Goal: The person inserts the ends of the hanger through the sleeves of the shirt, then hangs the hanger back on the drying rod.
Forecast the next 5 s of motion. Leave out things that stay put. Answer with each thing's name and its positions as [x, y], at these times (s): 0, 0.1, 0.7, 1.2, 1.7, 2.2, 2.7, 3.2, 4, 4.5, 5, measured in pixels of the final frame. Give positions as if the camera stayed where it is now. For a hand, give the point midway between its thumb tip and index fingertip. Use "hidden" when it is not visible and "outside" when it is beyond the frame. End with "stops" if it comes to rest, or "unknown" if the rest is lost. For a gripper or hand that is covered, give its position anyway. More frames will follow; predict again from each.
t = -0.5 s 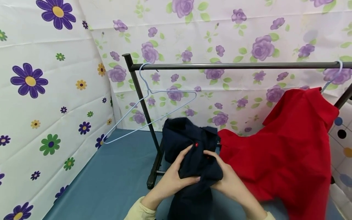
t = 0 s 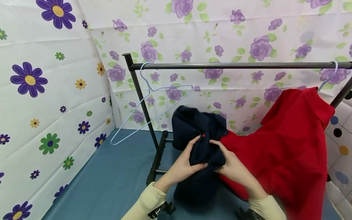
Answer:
navy blue shirt: [200, 154] [199, 161] [198, 169] [199, 169] [199, 171] [198, 172] [196, 172] [195, 172] [197, 174] [199, 180] [197, 179]
left hand: [201, 149] [201, 153] [198, 165] [198, 164] [188, 150] [193, 136] [198, 149] [193, 148] [177, 153] [174, 174] [161, 158]
right hand: [205, 153] [203, 157] [200, 168] [201, 169] [209, 168] [210, 176] [204, 175] [203, 178] [225, 155] [226, 154] [233, 152]

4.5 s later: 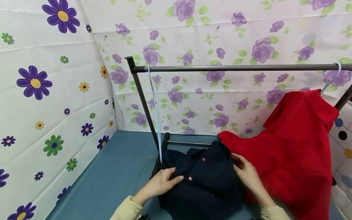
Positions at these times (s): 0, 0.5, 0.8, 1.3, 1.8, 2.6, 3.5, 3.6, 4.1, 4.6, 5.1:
navy blue shirt: [201, 182] [199, 181] [199, 182] [199, 183] [196, 186] [200, 176] [199, 178] [198, 180] [196, 189] [195, 190] [198, 188]
left hand: [176, 176] [162, 160] [165, 153] [178, 153] [185, 168] [180, 150] [178, 159] [177, 163] [174, 185] [173, 187] [162, 164]
right hand: [228, 156] [235, 154] [235, 154] [225, 158] [215, 165] [223, 147] [225, 158] [225, 163] [224, 188] [225, 190] [236, 169]

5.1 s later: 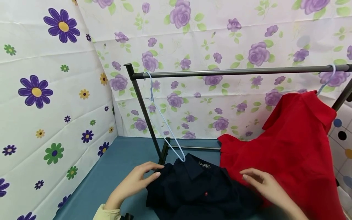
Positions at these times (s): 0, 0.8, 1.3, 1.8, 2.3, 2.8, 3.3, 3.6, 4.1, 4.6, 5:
navy blue shirt: [199, 192] [199, 192] [198, 196] [199, 195] [205, 179] [209, 175] [205, 178] [204, 178] [204, 181] [204, 186] [201, 189]
left hand: [162, 168] [185, 153] [189, 164] [187, 164] [189, 146] [191, 140] [191, 147] [192, 148] [189, 151] [179, 156] [172, 159]
right hand: [237, 172] [221, 163] [222, 172] [222, 173] [231, 151] [238, 148] [233, 152] [228, 154] [228, 157] [231, 156] [232, 158]

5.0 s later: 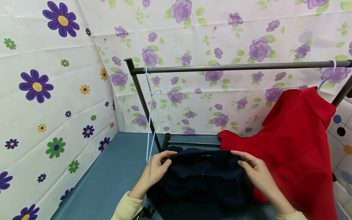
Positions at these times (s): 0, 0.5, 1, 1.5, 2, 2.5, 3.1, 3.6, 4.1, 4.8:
right hand: [231, 153] [227, 154] [219, 161] [221, 163] [220, 162] [218, 160] [221, 151] [217, 129] [196, 110] [170, 98]

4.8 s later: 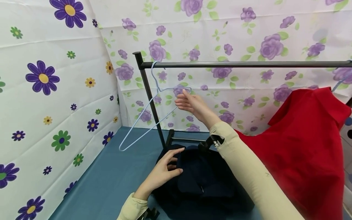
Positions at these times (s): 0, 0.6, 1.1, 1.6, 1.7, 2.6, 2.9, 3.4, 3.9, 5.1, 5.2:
navy blue shirt: [202, 183] [195, 185] [195, 187] [197, 188] [197, 187] [200, 188] [200, 187] [199, 188] [199, 187] [198, 180] [198, 180]
light blue wire hanger: [159, 107] [159, 107] [161, 102] [162, 99] [164, 100] [208, 118] [205, 118] [216, 120] [231, 124] [246, 158] [243, 159]
left hand: [182, 157] [171, 162] [170, 163] [170, 163] [170, 163] [169, 164] [169, 164] [168, 164] [169, 161] [171, 140] [171, 140]
right hand: [177, 94] [166, 88] [162, 83] [162, 81] [163, 82] [191, 102] [196, 105] [202, 106] [217, 112] [228, 147] [226, 148]

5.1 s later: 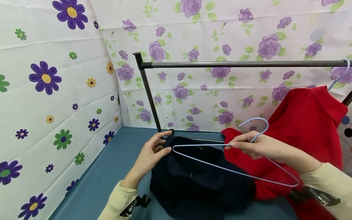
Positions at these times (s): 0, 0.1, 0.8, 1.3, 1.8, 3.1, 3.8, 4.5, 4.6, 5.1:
navy blue shirt: [197, 177] [197, 177] [198, 178] [196, 176] [201, 170] [200, 172] [202, 177] [203, 171] [202, 170] [198, 169]
light blue wire hanger: [243, 156] [241, 157] [228, 156] [223, 154] [227, 147] [225, 142] [217, 146] [225, 144] [226, 144] [223, 143]
left hand: [170, 139] [170, 138] [178, 143] [195, 149] [195, 147] [186, 131] [211, 134] [201, 128] [192, 128] [181, 131]
right hand: [226, 145] [224, 146] [215, 143] [212, 139] [226, 129] [223, 124] [218, 122] [229, 120] [230, 119] [227, 121]

